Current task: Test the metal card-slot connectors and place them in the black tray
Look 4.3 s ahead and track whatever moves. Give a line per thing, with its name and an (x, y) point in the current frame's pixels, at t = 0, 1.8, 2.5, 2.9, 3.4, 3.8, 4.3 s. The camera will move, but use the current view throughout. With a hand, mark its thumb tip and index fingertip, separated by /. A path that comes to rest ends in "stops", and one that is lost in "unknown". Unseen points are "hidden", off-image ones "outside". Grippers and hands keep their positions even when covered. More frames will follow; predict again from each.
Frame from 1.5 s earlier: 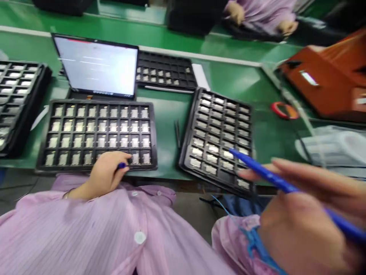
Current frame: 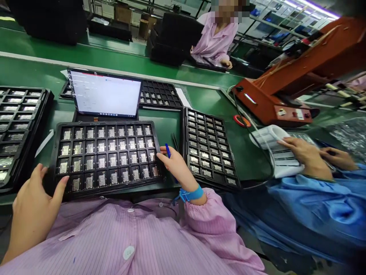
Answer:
black tray of metal connectors: (106, 156) (231, 179) (229, 149) (234, 154) (235, 167) (234, 170) (235, 171)
blue marker pen: (168, 152) hidden hidden (271, 150) (278, 165) (275, 166) (275, 166)
blue pen cap: (167, 147) hidden hidden (273, 149) (279, 163) (277, 164) (276, 165)
left hand: (67, 177)/(41, 162) (177, 157)/(175, 157) (194, 163)/(190, 156) (205, 178)/(193, 157) (196, 112)/(192, 112) (197, 112)/(193, 109) (195, 106)/(194, 108)
right hand: (157, 154)/(158, 149) (309, 206)/(249, 192) unknown

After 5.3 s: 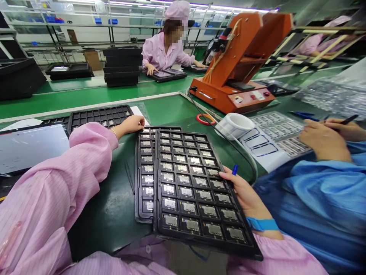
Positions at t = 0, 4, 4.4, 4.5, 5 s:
black tray of metal connectors: (197, 189) (129, 186) stops
blue marker pen: (234, 171) (210, 164) (201, 195) (157, 231) (145, 217)
blue pen cap: (235, 169) (208, 161) (201, 190) (157, 225) (144, 213)
metal card-slot connector: (141, 125) (72, 171) (70, 170) (61, 175) (64, 173)
left hand: (144, 128)/(143, 126) (58, 181)/(57, 182) (49, 180)/(51, 175) (43, 186)/(47, 181) outside
right hand: (216, 174)/(212, 163) (193, 168)/(197, 166) (164, 203)/(166, 187) (130, 238)/(130, 219) (137, 218)/(141, 201)

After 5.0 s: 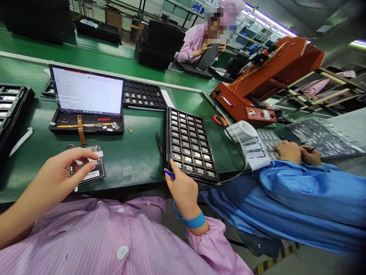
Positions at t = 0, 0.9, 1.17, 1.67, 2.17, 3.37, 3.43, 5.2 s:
blue marker pen: (170, 174) (140, 140) (144, 137) (144, 137) (144, 137) (144, 137) (144, 137) (158, 171)
blue pen cap: (168, 172) (140, 131) (145, 128) (145, 128) (145, 128) (145, 128) (145, 128) (24, 168)
metal card-slot connector: hidden hidden hidden hidden hidden (142, 192) (142, 192) (121, 168)
left hand: (97, 163)/(96, 157) (79, 174)/(82, 169) (83, 173)/(85, 168) (82, 173)/(85, 168) (81, 172)/(85, 167) (141, 193)/(134, 202) (141, 193)/(134, 202) (26, 165)/(28, 173)
right hand: (169, 172)/(172, 162) (142, 142)/(137, 136) (155, 108)/(155, 102) (149, 101)/(154, 100) unknown

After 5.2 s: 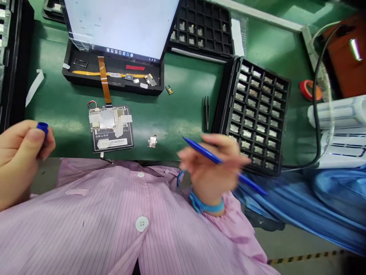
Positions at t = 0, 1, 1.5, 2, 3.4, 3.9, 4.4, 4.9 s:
black tray of metal connectors: (256, 115) (256, 115) (256, 115) (256, 115) (256, 115) (258, 119) (278, 117) (294, 118)
blue marker pen: (223, 165) (198, 141) (213, 178) (207, 193) (183, 112) stops
blue pen cap: (42, 130) (70, 139) (137, 149) (157, 173) (191, 99) stops
metal card-slot connector: (153, 141) (153, 141) (153, 141) (153, 141) (322, 200) (323, 217) (275, 187) (278, 173)
left hand: (41, 129)/(47, 137) (78, 138)/(74, 140) (137, 153)/(141, 150) (162, 183)/(162, 180) (229, 172)/(232, 160) (237, 166)/(232, 160) (287, 172)/(272, 163) (314, 173)/(300, 162)
right hand: (223, 142)/(203, 142) (173, 124)/(174, 139) (211, 156)/(189, 157) (187, 173)/(170, 182) (345, 211)/(334, 207) (336, 228)/(339, 227) (290, 198)/(293, 197) (284, 173)/(281, 168)

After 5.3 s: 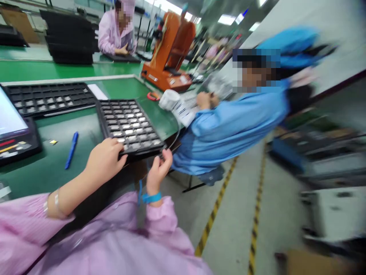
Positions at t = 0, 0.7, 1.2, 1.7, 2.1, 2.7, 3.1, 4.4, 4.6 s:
left hand: (125, 154)/(122, 154) (116, 186)/(119, 164) (121, 189)/(113, 165) (116, 189)/(112, 168) (116, 190)/(113, 168) (115, 192)/(112, 168) (116, 191)/(113, 167) (120, 196)/(113, 166) (123, 196)/(112, 166)
right hand: (158, 159)/(162, 151) (145, 160)/(152, 151) (134, 161)/(144, 151) (113, 166)/(117, 156) stops

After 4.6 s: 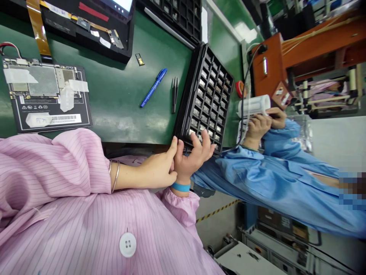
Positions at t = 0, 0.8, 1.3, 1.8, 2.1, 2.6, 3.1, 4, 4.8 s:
left hand: (174, 174)/(177, 137) (176, 178)/(180, 139) (176, 177)/(179, 139) (176, 177)/(179, 139) (174, 174)/(178, 137) (181, 178)/(177, 137) (193, 151)/(180, 138) (179, 151)/(182, 138) (185, 150)/(185, 135)

